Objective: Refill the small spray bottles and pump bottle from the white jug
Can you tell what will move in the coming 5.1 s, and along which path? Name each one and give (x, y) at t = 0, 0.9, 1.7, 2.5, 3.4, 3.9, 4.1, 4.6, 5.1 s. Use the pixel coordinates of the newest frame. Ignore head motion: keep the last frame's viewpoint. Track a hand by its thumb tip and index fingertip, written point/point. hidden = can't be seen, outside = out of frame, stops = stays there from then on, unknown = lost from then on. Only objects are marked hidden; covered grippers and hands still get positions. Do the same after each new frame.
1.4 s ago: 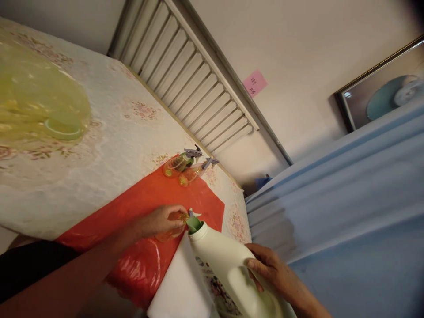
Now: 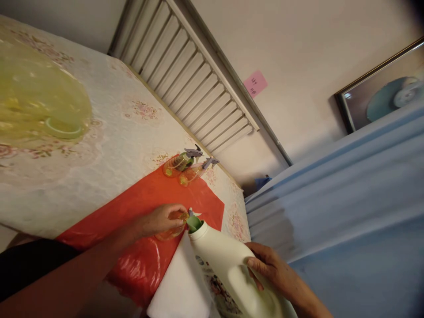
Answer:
white detergent jug with green spout: (232, 275) (232, 275) (233, 275) (232, 275) (223, 278) (227, 245) (222, 214) (207, 184) (172, 190)
small clear yellow spray bottle: (171, 227) (171, 228) (171, 228) (171, 228) (171, 227) (179, 222) (177, 224) (180, 236) (183, 250)
left hand: (183, 221)/(189, 217) (184, 222)/(188, 218) (183, 221)/(188, 218) (183, 221)/(188, 217) (182, 221)/(187, 216) (179, 233)/(187, 215) (171, 238)/(182, 213) unknown
right hand: (245, 259)/(246, 267) (246, 258)/(247, 267) (245, 257)/(246, 266) (246, 258)/(246, 266) (239, 266)/(240, 272) (248, 249)/(248, 242) (241, 222)/(240, 212) (223, 197)/(225, 188) (192, 200)/(195, 189)

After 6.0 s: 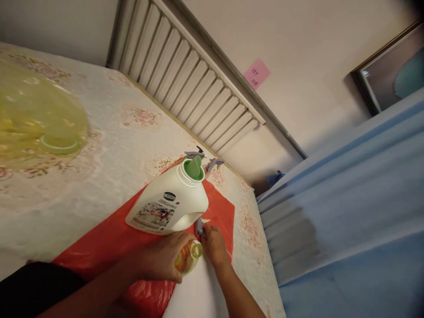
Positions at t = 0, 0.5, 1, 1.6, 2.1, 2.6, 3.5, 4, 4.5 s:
gray trigger spray head with tube: (200, 228) (269, 219) (276, 238) (219, 248) (211, 247) (216, 243) (210, 248) (209, 249) (215, 254)
right hand: (205, 236)/(202, 234) (259, 232)/(260, 222) (259, 246)/(263, 235) (206, 258)/(210, 245) (197, 256)/(200, 248) (202, 253)/(205, 244) (196, 257)/(199, 251) (195, 257)/(198, 254) (199, 255)/(200, 255)

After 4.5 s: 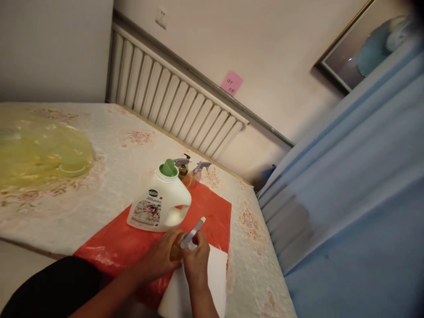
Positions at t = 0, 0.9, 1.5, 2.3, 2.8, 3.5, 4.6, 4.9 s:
left hand: (182, 257)/(186, 233) (187, 243)/(190, 231) (186, 246)/(186, 239) (187, 243)/(186, 243) (186, 243)/(184, 245) (185, 243)/(186, 241) (186, 242)/(185, 242) (188, 244)/(189, 242)
right hand: (186, 241)/(187, 241) (187, 244)/(185, 235) (184, 241)/(187, 237) (185, 241)/(184, 238) (184, 241)/(185, 237) (183, 240)/(184, 236) (185, 240)/(182, 240) (183, 250)/(189, 237)

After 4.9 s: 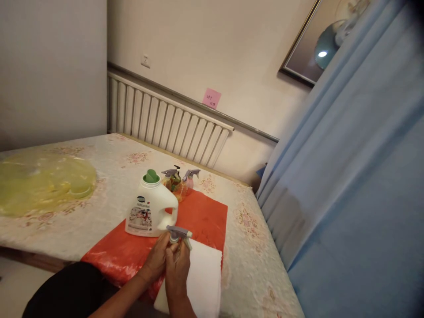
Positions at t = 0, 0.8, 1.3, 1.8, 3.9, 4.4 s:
small clear yellow spray bottle: (172, 248) (171, 249) (169, 248) (176, 243) (226, 203) (226, 203)
gray trigger spray head with tube: (179, 233) (178, 233) (176, 231) (183, 225) (234, 191) (234, 191)
left hand: (176, 242)/(178, 241) (175, 254)/(178, 234) (172, 253)/(174, 235) (178, 248)/(176, 231) (207, 232)/(207, 229) (193, 260)/(198, 247)
right hand: (171, 248)/(178, 237) (206, 266)/(201, 262) (208, 266)/(202, 265) (209, 266)/(203, 265) (206, 270)/(204, 264) (209, 269)/(203, 266)

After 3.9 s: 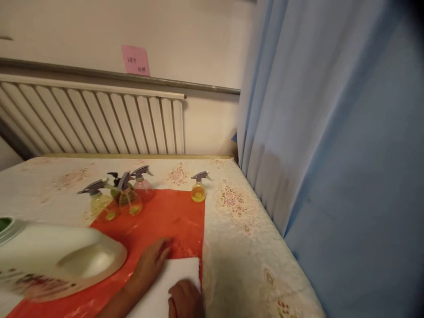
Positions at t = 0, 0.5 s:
left hand: (169, 248)/(172, 241) (158, 294)/(164, 272)

